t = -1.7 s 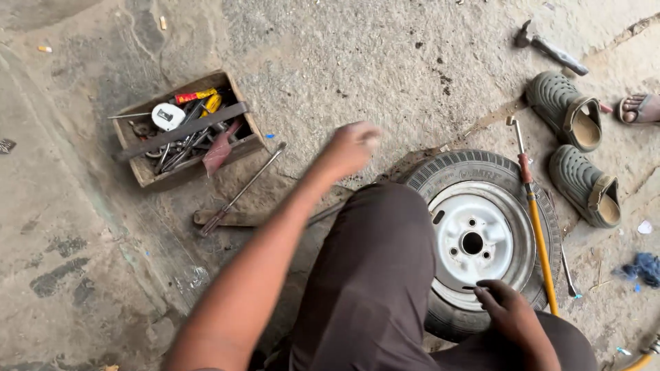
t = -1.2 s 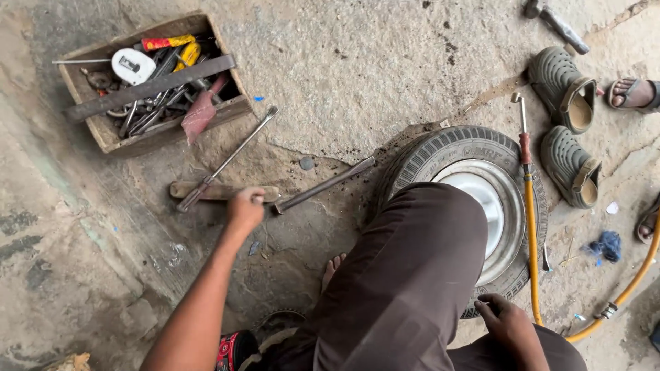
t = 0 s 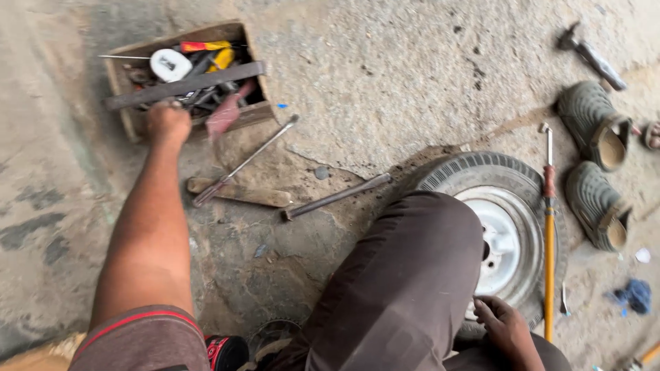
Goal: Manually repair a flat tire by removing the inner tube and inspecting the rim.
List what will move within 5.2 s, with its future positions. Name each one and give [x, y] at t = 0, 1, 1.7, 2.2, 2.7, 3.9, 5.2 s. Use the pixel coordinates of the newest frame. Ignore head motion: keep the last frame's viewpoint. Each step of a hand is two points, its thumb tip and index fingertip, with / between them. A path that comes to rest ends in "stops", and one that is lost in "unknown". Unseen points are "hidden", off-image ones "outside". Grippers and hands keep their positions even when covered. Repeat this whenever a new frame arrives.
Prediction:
small dark valve core tool: hidden [194, 118] [491, 231] [486, 236] stops
left hand: [183, 105]/[182, 105] [210, 139]/[209, 122] [493, 219]/[513, 210] [466, 232]/[469, 221] [471, 225]/[468, 224] [470, 229]/[474, 226] [472, 227]/[476, 229]
right hand: [478, 306]/[476, 303] [485, 299]/[486, 295] [495, 238]/[486, 235] [487, 242]/[486, 236] [491, 243]/[489, 238] [488, 241]/[490, 239] [483, 243]/[490, 242]

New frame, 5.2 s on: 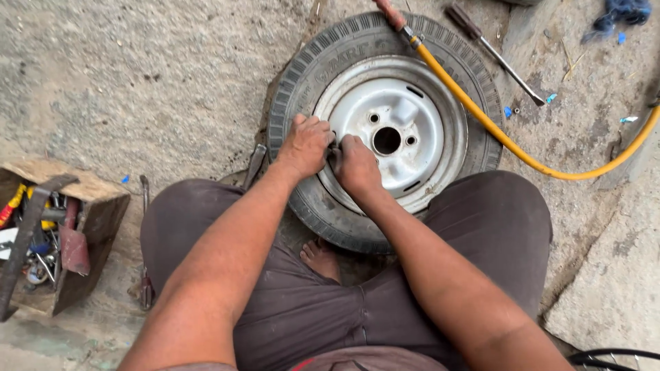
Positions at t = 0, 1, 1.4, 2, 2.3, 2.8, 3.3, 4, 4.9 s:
yellow air hose with red-handled chuck: [412, 39] [412, 39] [412, 39] [412, 39] [412, 39] [412, 39] [412, 39] [412, 39] outside
small dark valve core tool: [334, 147] [331, 147] [333, 146] [332, 149] [333, 150] [330, 148] [332, 149] [344, 142] [227, 105]
left hand: [322, 150]/[328, 148] [320, 153]/[327, 145] [319, 156]/[327, 145] [320, 154]/[327, 147] [322, 153]/[327, 146] [320, 155]/[328, 145] [318, 156]/[323, 149] [315, 155]/[322, 149] [221, 94]/[226, 96]
right hand: [337, 157]/[343, 150] [332, 151]/[340, 150] [332, 150]/[341, 146] [332, 151]/[341, 147] [330, 152]/[340, 148] [332, 151]/[340, 149] [330, 152]/[335, 146] [348, 142]/[347, 128] [450, 37]/[452, 31]

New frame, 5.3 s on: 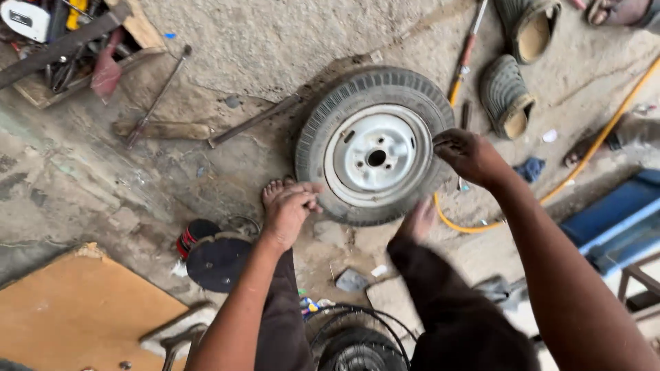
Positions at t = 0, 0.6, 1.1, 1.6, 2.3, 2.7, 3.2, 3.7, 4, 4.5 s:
small tire on silver rim: [376, 153] [376, 153] [382, 188] [384, 173] [382, 169] stops
left hand: [305, 194]/[319, 193] [319, 286]/[326, 282] [338, 220]/[329, 218] [341, 201]/[335, 203] [339, 194]/[331, 198] [343, 206]/[332, 197] [340, 156]/[308, 131] [338, 157]/[308, 130] [335, 156]/[309, 136] [339, 180]/[353, 178]
right hand: [437, 151]/[438, 142] [460, 220]/[460, 216] [429, 168]/[425, 156] [429, 146]/[431, 143] [430, 145]/[435, 144] [407, 185]/[406, 180] [345, 158]/[350, 148] [350, 158]/[355, 158] [354, 175]/[354, 169] [369, 185]/[365, 182]

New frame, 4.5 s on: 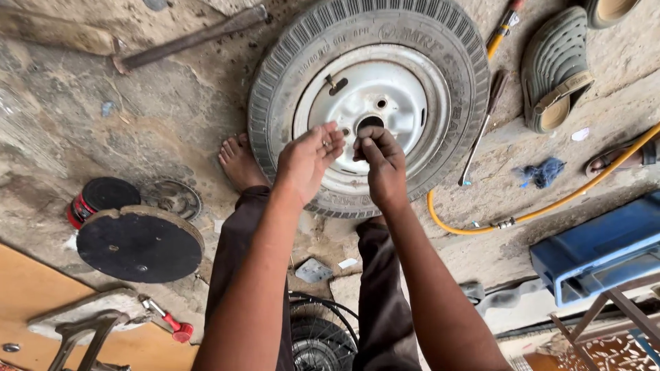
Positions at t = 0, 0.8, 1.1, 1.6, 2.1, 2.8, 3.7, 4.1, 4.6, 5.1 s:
small dark valve core tool: hidden hidden hidden hidden [328, 107] [338, 89] [330, 81] [333, 81] [336, 83] [333, 78]
left hand: [316, 129]/[337, 128] [300, 96]/[308, 91] [305, 94]/[309, 86] [315, 85]/[332, 75] [309, 86]/[320, 78] [316, 77]/[326, 72] [322, 77]/[332, 67] [320, 76]/[330, 70] [320, 73]/[330, 70] [323, 71]/[326, 65]
right hand: [359, 142]/[354, 136] [329, 89]/[331, 89] [327, 83]/[332, 82] [337, 96]/[351, 87] [331, 111]/[334, 107] [339, 89]/[343, 85] [331, 80]/[335, 87] [336, 80]/[339, 90] [333, 80]/[343, 88] [327, 83]/[342, 86]

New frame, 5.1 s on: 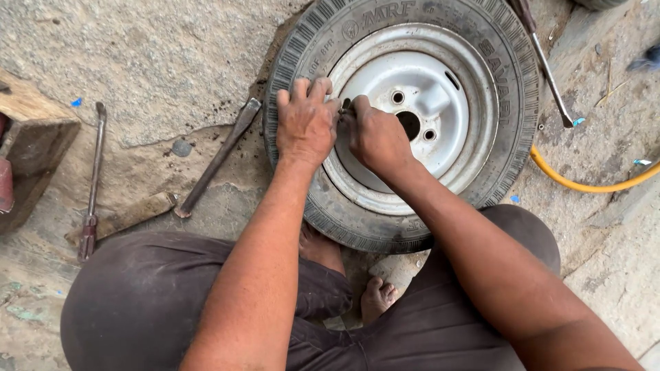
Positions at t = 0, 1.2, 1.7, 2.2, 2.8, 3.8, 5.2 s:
small tire on silver rim: [408, 121] [408, 121] [393, 133] [398, 132] stops
yellow air hose with red-handled chuck: [577, 187] [577, 187] [599, 106] [625, 12] [470, 138] [468, 130] [435, 117]
left hand: [334, 115]/[334, 109] [335, 119]/[333, 97] [324, 128]/[327, 97] [324, 126]/[320, 78] [337, 128]/[283, 75] [320, 116]/[289, 79] [335, 125]/[285, 77]
right hand: [343, 119]/[358, 112] [301, 103]/[306, 72] unknown

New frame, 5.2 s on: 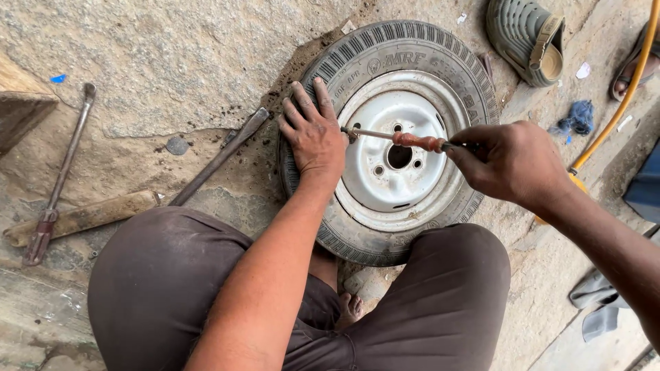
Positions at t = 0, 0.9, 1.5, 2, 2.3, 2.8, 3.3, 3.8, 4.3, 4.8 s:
yellow air hose with red-handled chuck: [445, 146] [451, 150] [451, 163] [450, 156] [451, 155] [449, 152] [448, 150] [449, 148] stops
left hand: [343, 135]/[313, 78] [347, 138]/[315, 78] [364, 147]/[313, 77] [359, 141]/[315, 78] stops
right hand: [455, 154]/[456, 145] [447, 160]/[463, 149] [448, 172]/[464, 165] [448, 164]/[461, 155] [451, 166]/[463, 156] [446, 165]/[460, 154] [444, 160]/[460, 148] [443, 158]/[460, 147] stops

